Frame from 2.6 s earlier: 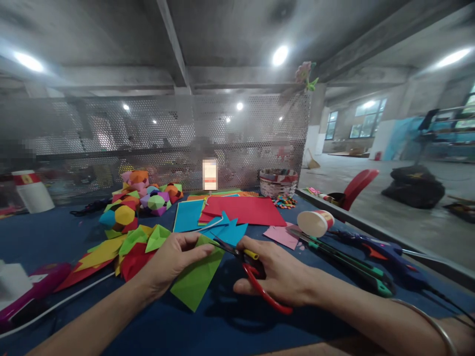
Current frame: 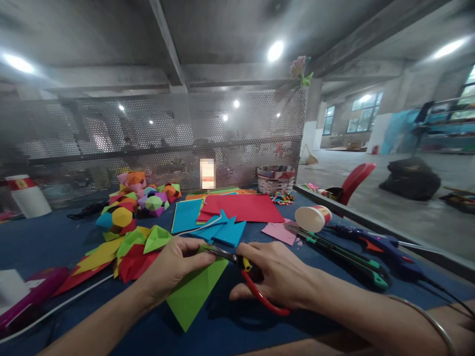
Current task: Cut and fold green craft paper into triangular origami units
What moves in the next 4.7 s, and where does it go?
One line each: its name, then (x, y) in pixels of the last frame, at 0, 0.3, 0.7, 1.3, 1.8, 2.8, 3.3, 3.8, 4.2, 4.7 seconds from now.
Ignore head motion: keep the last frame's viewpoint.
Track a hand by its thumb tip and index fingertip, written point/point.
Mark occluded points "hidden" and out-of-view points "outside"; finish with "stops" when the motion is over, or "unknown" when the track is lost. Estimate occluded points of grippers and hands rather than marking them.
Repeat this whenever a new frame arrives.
green craft paper: (194, 290) (195, 293) (195, 292) (195, 293) (197, 281) (203, 257) (206, 251) (214, 260) (188, 270) (195, 282)
scissors with red and yellow handles: (243, 266) (244, 267) (245, 266) (245, 268) (247, 265) (243, 254) (237, 253) (241, 247) (244, 242) (241, 249)
left hand: (221, 257)/(221, 258) (222, 260)/(222, 262) (223, 260)/(220, 264) (224, 261)/(219, 267) (222, 250)/(216, 261) (210, 226)/(208, 231) (206, 223)/(207, 225) (210, 256)/(231, 258) (212, 238)/(208, 243) (224, 249)/(214, 260)
right hand: (226, 304)/(237, 265) (228, 299)/(238, 265) (228, 293)/(240, 265) (230, 289)/(241, 267) (232, 277)/(241, 262) (220, 262)/(229, 265) (213, 260)/(231, 264) unknown

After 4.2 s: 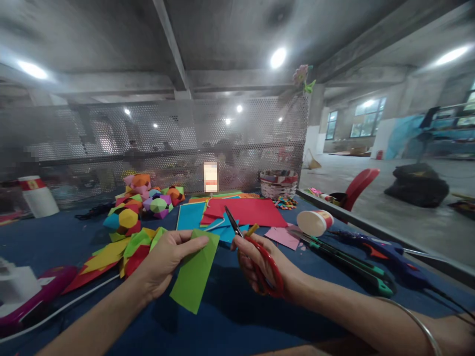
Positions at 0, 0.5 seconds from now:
green craft paper: (195, 271) (201, 282)
left hand: (218, 240)/(214, 245) (230, 251)/(220, 262)
right hand: (230, 234)/(235, 250) (223, 258)/(235, 263)

